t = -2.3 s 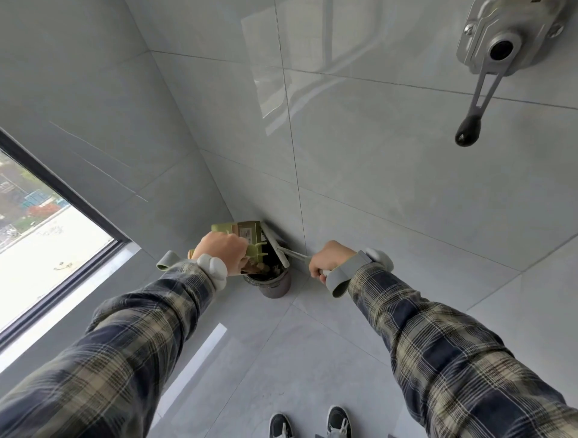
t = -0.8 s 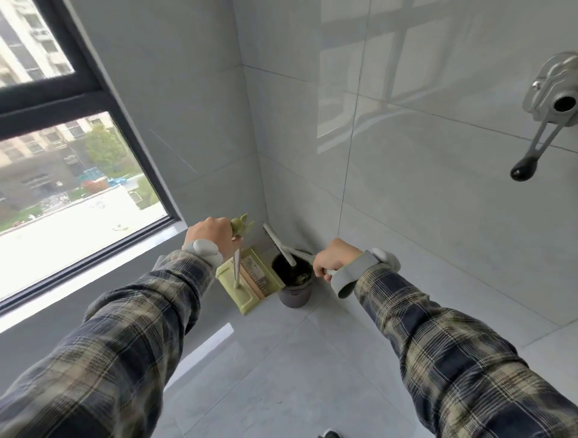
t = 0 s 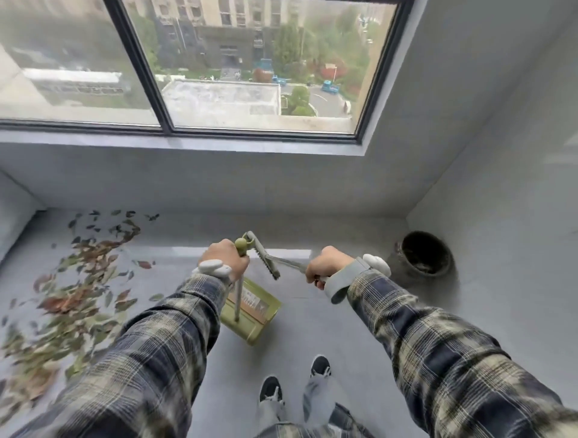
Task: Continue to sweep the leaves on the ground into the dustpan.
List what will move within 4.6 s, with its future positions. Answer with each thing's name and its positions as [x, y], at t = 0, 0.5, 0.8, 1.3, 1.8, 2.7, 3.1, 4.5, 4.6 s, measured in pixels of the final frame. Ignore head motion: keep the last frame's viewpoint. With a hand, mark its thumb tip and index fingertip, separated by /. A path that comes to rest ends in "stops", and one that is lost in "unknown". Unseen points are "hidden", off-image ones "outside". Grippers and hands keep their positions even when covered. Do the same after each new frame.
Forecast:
green long-handled dustpan: [250, 310] [205, 348] [183, 407] outside outside outside outside outside outside
grey-green broom: [273, 259] [202, 293] [155, 340] outside outside outside outside outside outside
left hand: [246, 254]/[236, 261] [176, 316]/[158, 335] [131, 398]/[129, 422] outside outside outside outside outside outside
right hand: [308, 278]/[312, 273] [240, 296]/[239, 292] [197, 340]/[197, 335] outside/[142, 427] outside outside outside [3, 437]/outside outside/[15, 437]

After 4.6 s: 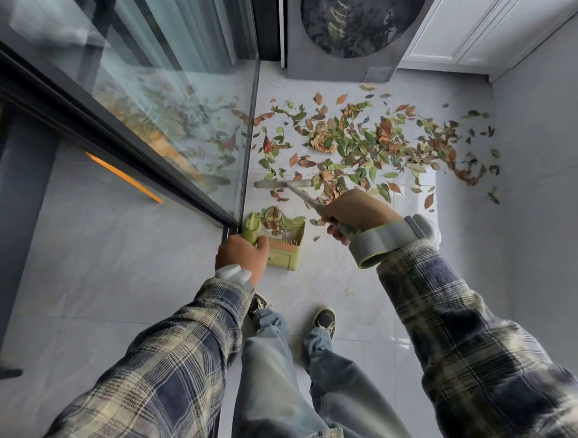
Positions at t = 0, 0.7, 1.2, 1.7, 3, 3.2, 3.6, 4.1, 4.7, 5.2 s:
green long-handled dustpan: [280, 242] [280, 241] [280, 242] [280, 247] [282, 241] [280, 242] [278, 246] [275, 262] [276, 287] [292, 264]
grey-green broom: [303, 195] [298, 213] [302, 190] [306, 213] [296, 210] [296, 215] [300, 234] [321, 246] [347, 268] [352, 232]
left hand: [260, 236]/[248, 253] [262, 235]/[253, 253] [261, 235]/[250, 252] [262, 239]/[250, 256] [265, 239]/[255, 259] [264, 239]/[255, 260] [262, 244]/[254, 260] [252, 263]/[241, 284] [249, 280]/[233, 294] [272, 263]/[260, 272]
right hand: [325, 219]/[329, 226] [320, 236]/[321, 240] [327, 215]/[326, 217] [323, 258]/[327, 257] [322, 234]/[326, 235] [313, 250]/[316, 253] [326, 261]/[328, 264] [333, 294]/[335, 298] [329, 299]/[334, 304] [345, 275]/[349, 274]

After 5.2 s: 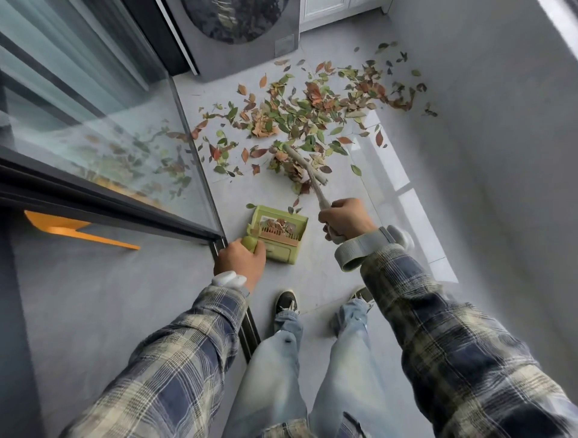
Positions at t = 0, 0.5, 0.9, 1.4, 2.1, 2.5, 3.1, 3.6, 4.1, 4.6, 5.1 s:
green long-handled dustpan: [277, 235] [278, 227] [277, 227] [275, 229] [277, 228] [275, 224] [278, 228] [277, 227] [278, 225] [276, 223] [266, 240]
grey-green broom: [313, 182] [306, 182] [297, 184] [292, 194] [292, 182] [295, 164] [296, 206] [306, 192] [305, 201] [311, 184] [281, 204]
left hand: [259, 241]/[252, 255] [262, 227]/[253, 243] [262, 224]/[255, 240] [264, 225]/[256, 242] [262, 228]/[255, 241] [263, 225]/[255, 239] [261, 227]/[253, 241] [261, 227]/[255, 242] [263, 226]/[255, 241] [264, 226]/[258, 242] [254, 253]/[246, 266]
right hand: [324, 221]/[327, 218] [314, 209]/[317, 212] [325, 198]/[328, 201] [307, 221]/[312, 226] [316, 196]/[318, 204] [309, 206]/[306, 202] [322, 249]/[319, 255] [336, 225]/[337, 230] [330, 228]/[332, 236] [338, 216]/[340, 222] [306, 239]/[306, 241]

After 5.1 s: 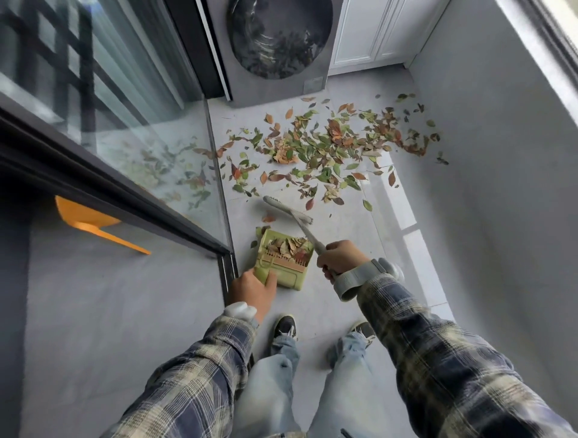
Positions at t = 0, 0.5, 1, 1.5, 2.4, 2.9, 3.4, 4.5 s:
green long-handled dustpan: [284, 259] [262, 285] [258, 290] [263, 287] [289, 276] [290, 277] [287, 277] [261, 171]
grey-green broom: [303, 228] [282, 242] [280, 269] [295, 248] [308, 253] [316, 255] [307, 264] [277, 125]
left hand: [272, 270]/[262, 282] [244, 299]/[238, 315] [239, 292]/[236, 311] [246, 294]/[242, 312] [276, 284]/[266, 292] [278, 282]/[268, 289] [275, 276]/[266, 285] [242, 176]/[236, 188]
right hand: [323, 263]/[323, 265] [291, 272]/[295, 272] [313, 280]/[317, 281] [329, 277]/[331, 279] [342, 276]/[345, 277] [332, 289]/[337, 299] [348, 291]/[352, 294] [302, 150]/[303, 154]

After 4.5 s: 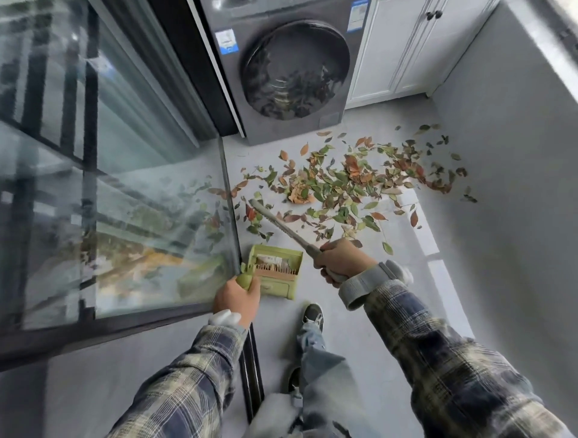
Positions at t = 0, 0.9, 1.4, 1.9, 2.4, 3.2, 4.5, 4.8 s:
green long-handled dustpan: [275, 271] [265, 239] [263, 245] [262, 241] [265, 226] [262, 224] [256, 216] [262, 216]
grey-green broom: [292, 234] [271, 209] [277, 215] [283, 197] [275, 195] [271, 190] hidden [263, 178]
left hand: [255, 276]/[247, 292] [251, 255]/[246, 268] [248, 253]/[243, 269] [249, 247]/[244, 262] [251, 225]/[244, 237] [248, 220]/[242, 235] stops
right hand: [319, 262]/[320, 267] [288, 240]/[289, 242] [314, 236]/[314, 240] [312, 229]/[315, 228] [287, 215]/[289, 211] [285, 215]/[288, 221] unknown

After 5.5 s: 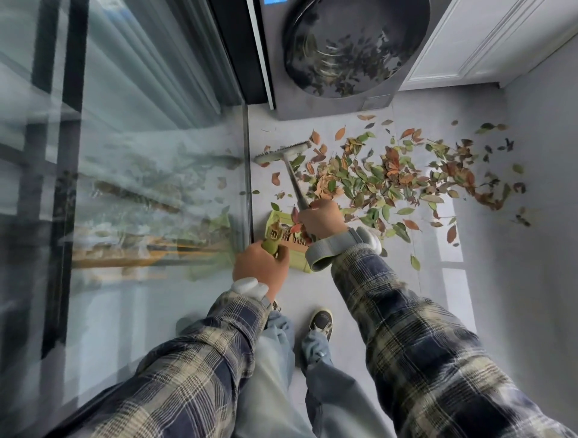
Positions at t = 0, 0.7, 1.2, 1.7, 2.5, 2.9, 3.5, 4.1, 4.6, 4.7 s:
green long-handled dustpan: [289, 240] [296, 249] [295, 253] [295, 252] [298, 253] [297, 257] [297, 260] [288, 267] stops
grey-green broom: [294, 176] [299, 192] [303, 215] [296, 202] [318, 200] [313, 222] [316, 216] [301, 242] [311, 239] [313, 228]
left hand: [281, 245]/[271, 263] [282, 245]/[273, 262] [280, 249]/[272, 266] [281, 247]/[273, 265] [283, 245]/[273, 261] [281, 248]/[272, 266] [282, 248]/[272, 268] [274, 273]/[269, 293] [278, 266]/[271, 284] [277, 268]/[271, 285]
right hand: [302, 218]/[306, 215] [342, 231]/[338, 227] [339, 252]/[339, 252] [326, 235]/[328, 234] [346, 245]/[342, 244] [337, 251]/[340, 258] [346, 254]/[352, 264] [322, 269]/[324, 273] [353, 259]/[353, 267] [345, 257]/[349, 264]

